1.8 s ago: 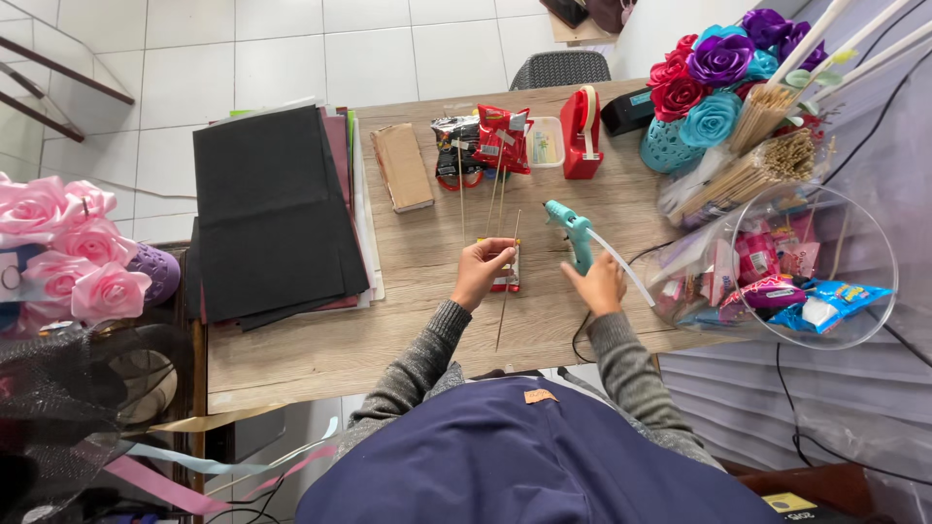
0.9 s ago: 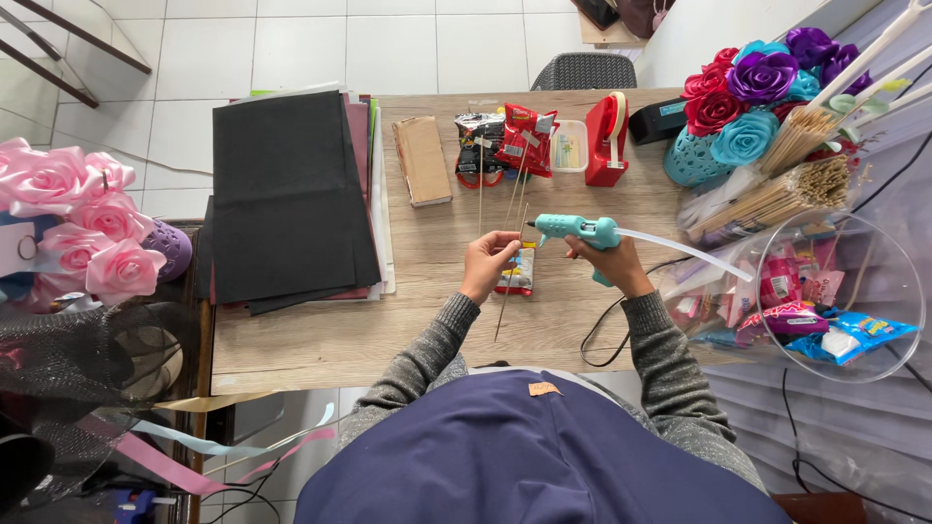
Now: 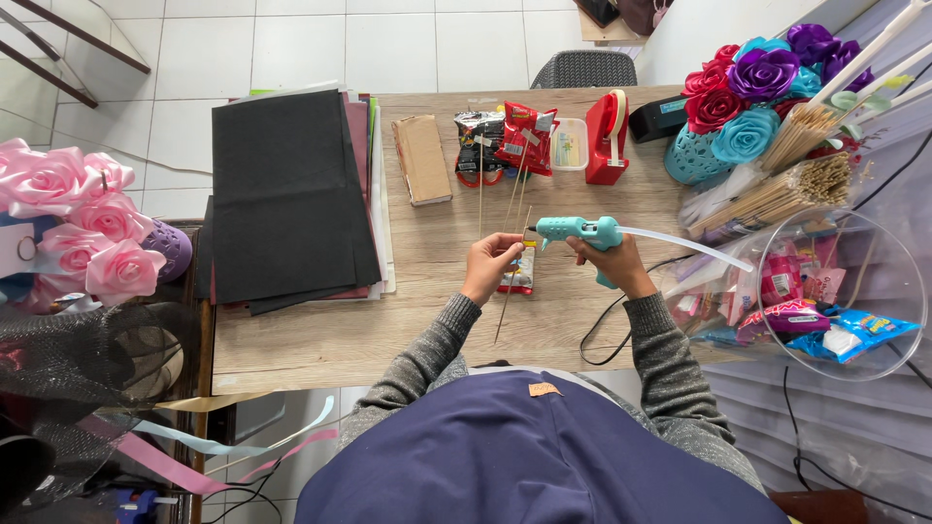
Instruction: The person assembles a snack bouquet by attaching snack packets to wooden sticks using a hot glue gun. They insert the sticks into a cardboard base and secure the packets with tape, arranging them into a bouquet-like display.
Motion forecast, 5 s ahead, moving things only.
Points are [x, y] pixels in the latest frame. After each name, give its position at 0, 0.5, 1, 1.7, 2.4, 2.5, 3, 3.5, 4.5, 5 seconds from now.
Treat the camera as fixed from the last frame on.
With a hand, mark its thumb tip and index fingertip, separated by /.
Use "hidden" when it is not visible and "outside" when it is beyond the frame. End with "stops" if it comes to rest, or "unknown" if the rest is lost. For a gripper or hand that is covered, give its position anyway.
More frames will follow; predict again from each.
wooden skewer: [513, 274] [513, 276] [514, 277] [520, 278] [518, 280] [521, 283] [525, 312] stops
left hand: [528, 251]/[527, 241] [528, 252]/[527, 244] [530, 253]/[530, 245] [536, 255]/[535, 246] [529, 249]/[525, 240] [530, 252]/[526, 244] [510, 291]/[517, 272] [509, 292]/[524, 265] [512, 299]/[530, 277] [511, 298]/[530, 278]
right hand: [569, 249]/[580, 268] [573, 245]/[584, 265] [579, 240]/[588, 259] [577, 232]/[590, 236] [545, 292]/[548, 289] [525, 294]/[529, 288] [523, 311]/[526, 306] [518, 315]/[519, 308] stops

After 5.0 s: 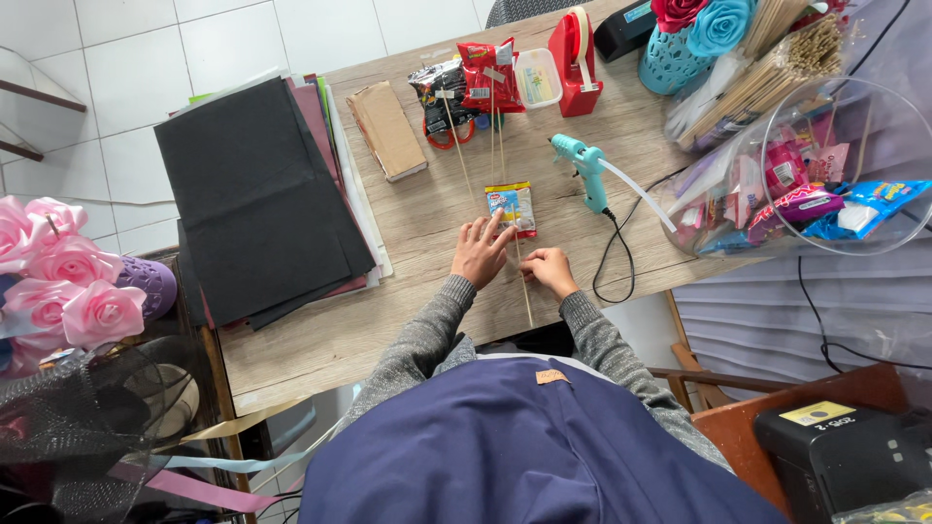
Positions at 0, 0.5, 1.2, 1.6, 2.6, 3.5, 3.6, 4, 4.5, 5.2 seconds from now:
small piece of tape: hidden hidden hidden hidden hidden hidden hidden hidden [524, 164] [507, 211]
left hand: [507, 254]/[522, 229] [512, 243]/[522, 213] [529, 221]/[535, 177] [589, 114]/[593, 72] [583, 113]/[592, 83] [579, 113]/[599, 66] [580, 114]/[601, 65] [583, 108]/[601, 56] [528, 153]/[523, 152] [506, 210]/[501, 191]
right hand: [516, 270]/[517, 267] [520, 269]/[517, 265] [562, 204]/[556, 209] [599, 58]/[599, 57] [583, 70]/[587, 73] [578, 95]/[582, 92] [579, 96]/[581, 91] [586, 116]/[583, 115] [538, 177]/[532, 166] [510, 220]/[510, 217]

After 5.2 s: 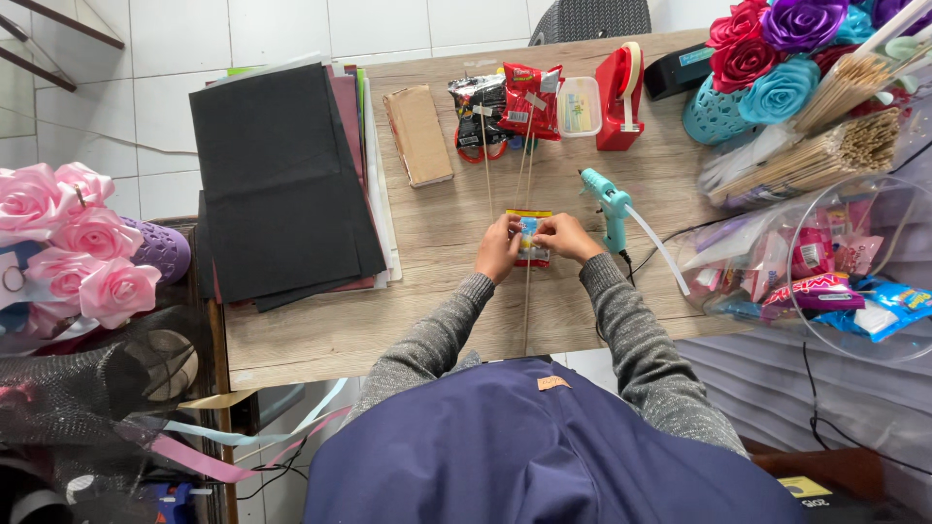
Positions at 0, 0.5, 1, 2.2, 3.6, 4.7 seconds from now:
wooden skewer: [527, 291] [527, 291] [525, 286] [472, 163] [470, 183] [470, 183]
small yellow and blue snack packet: [529, 237] [530, 239] [533, 235] [467, 106] [458, 128] [458, 128]
cardboard-covered foam block: [418, 135] [418, 135] [418, 135] [413, 134] [490, 255] [486, 264]
left hand: [526, 239]/[525, 219] [536, 239]/[525, 218] [531, 241]/[522, 225] [435, 158]/[379, 142] [475, 315]/[468, 230] [492, 310]/[484, 244]
right hand: [529, 247]/[529, 244] [524, 246]/[528, 242] [532, 249]/[549, 227] [469, 113]/[477, 112] [480, 306]/[502, 230] [478, 313]/[488, 250]

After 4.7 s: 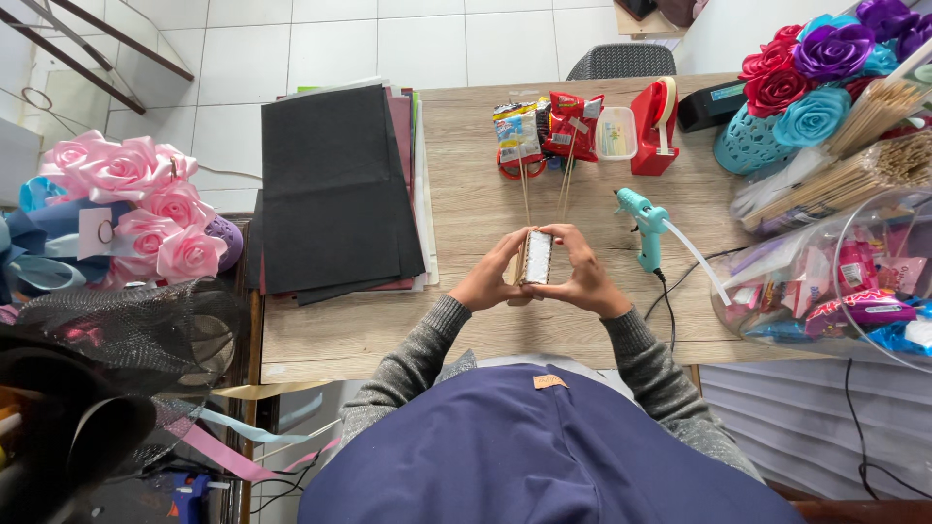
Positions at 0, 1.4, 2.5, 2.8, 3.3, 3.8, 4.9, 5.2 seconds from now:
wooden skewer: [524, 185] [524, 185] [518, 171] [461, 172] [443, 171] [441, 170] [441, 170] hidden
small yellow and blue snack packet: [515, 134] [515, 134] [517, 126] [453, 128] [439, 135] [435, 129] [435, 129] hidden
cardboard-covered foam block: [532, 263] [553, 275] [583, 291] stops
purple and black Twistko packet on a stick: [540, 124] [540, 124] [540, 124] [540, 124] [540, 124] [540, 124] [540, 124] [519, 115]
red snack packet on a stick: [572, 125] [572, 125] [577, 127] [567, 114] [479, 127] stops
red snack packet on a stick: hidden hidden hidden [583, 129] [583, 129] [577, 122] [475, 113] [433, 123]
left hand: [540, 301]/[536, 236] [564, 269]/[558, 224] [529, 203]/[525, 204] [470, 199]/[467, 201] [455, 201]/[451, 204] [522, 219]/[524, 208] [481, 201]/[476, 185] [455, 193]/[448, 180]
right hand: [529, 300]/[542, 238] [540, 291]/[562, 231] [561, 193]/[566, 198] [551, 189]/[550, 192] [469, 183]/[482, 192] [568, 185]/[569, 190] [463, 180]/[473, 173] [515, 172]/[530, 165]

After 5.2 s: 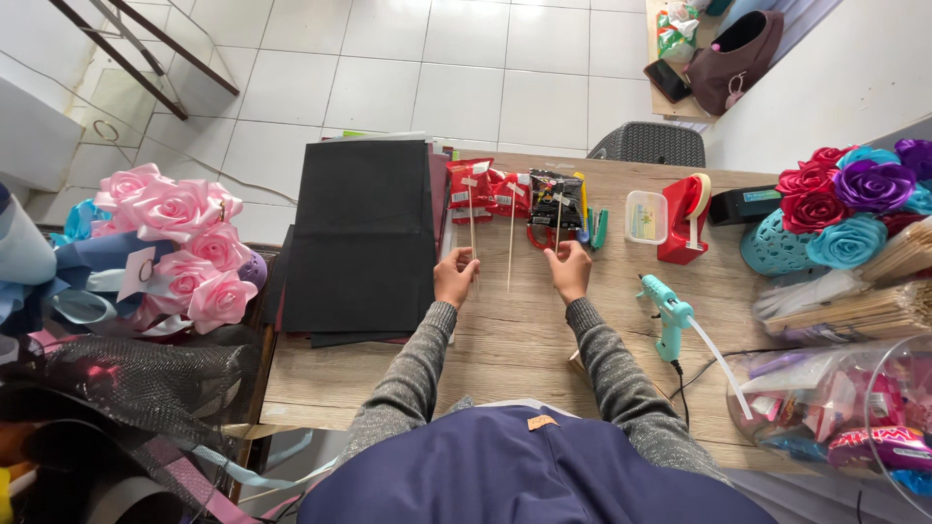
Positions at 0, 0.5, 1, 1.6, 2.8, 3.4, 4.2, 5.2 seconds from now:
cardboard-covered foam block: [577, 360] [577, 360] [577, 360] [577, 360] [575, 365] [484, 351] [497, 326] [501, 323]
purple and black Twistko packet on a stick: [556, 201] [561, 202] [570, 274] [592, 300] [722, 265] [667, 268] [693, 269] [696, 270]
left hand: [482, 264]/[476, 250] [532, 243]/[520, 223] [588, 288]/[568, 268] [609, 320]/[580, 293] [611, 389]/[583, 316] [528, 400]/[522, 338] [531, 379]/[525, 317] [540, 374]/[530, 313]
right hand: [543, 251]/[559, 246] [572, 280]/[570, 275] [613, 313]/[609, 304] [596, 302]/[595, 298] [701, 279]/[718, 272] [653, 279]/[669, 269] [687, 274]/[700, 274] [688, 275]/[699, 273]

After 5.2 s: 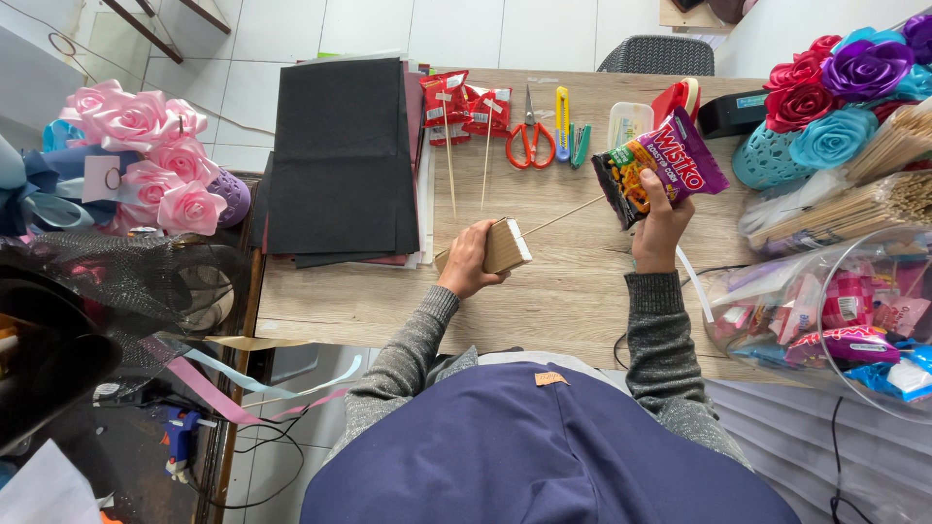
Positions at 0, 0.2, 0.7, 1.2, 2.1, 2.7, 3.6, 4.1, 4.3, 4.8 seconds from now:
purple and black Twistko packet on a stick: [658, 169] [658, 171] [649, 181] [637, 179] [629, 195] [617, 197] [571, 219] [563, 223] [561, 221] [551, 188]
left hand: [508, 286]/[497, 225] [509, 286]/[497, 225] [507, 286]/[497, 226] [505, 284]/[496, 224] [502, 288]/[497, 223] [501, 286]/[498, 223] [517, 286]/[511, 224] [525, 285]/[518, 224] [524, 283]/[515, 221] [545, 259]/[518, 206]
right hand: [644, 170]/[660, 170] [645, 173]/[660, 173] [637, 181]/[651, 180] [644, 183]/[649, 188] [618, 201]/[626, 190] [603, 206]/[611, 193] [560, 227]/[570, 214] [550, 232]/[560, 218] [550, 228]/[561, 216] [533, 249]/[535, 212]

